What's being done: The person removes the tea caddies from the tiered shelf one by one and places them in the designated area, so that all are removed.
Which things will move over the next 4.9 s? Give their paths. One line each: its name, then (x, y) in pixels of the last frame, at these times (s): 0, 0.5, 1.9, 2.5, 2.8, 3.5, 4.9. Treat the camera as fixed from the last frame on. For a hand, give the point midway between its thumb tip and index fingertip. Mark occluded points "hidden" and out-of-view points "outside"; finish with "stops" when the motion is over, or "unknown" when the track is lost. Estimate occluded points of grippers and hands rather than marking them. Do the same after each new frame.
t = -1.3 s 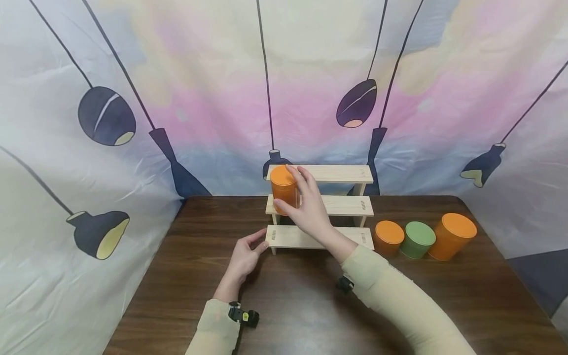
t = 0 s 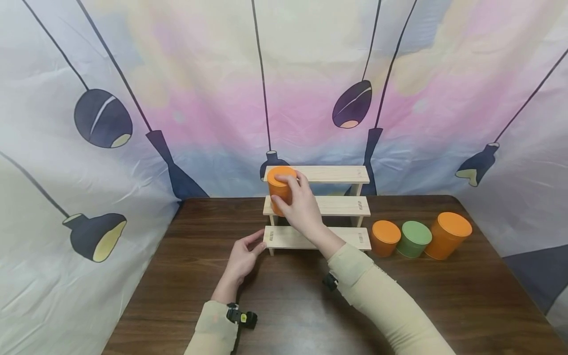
tall orange tea caddy: (282, 191) (283, 193) (390, 199) (429, 195) (462, 190) (502, 215) (480, 236)
right hand: (267, 188) (270, 190) (389, 198) (431, 193) (465, 186) (507, 207) (478, 227)

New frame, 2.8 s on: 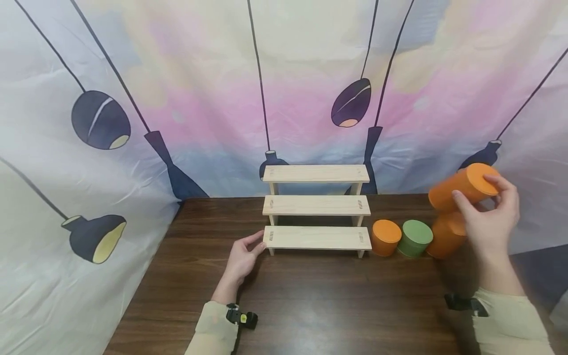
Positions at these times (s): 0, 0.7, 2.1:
tall orange tea caddy: (463, 188) (504, 214) (482, 235)
right hand: (467, 184) (510, 206) (480, 226)

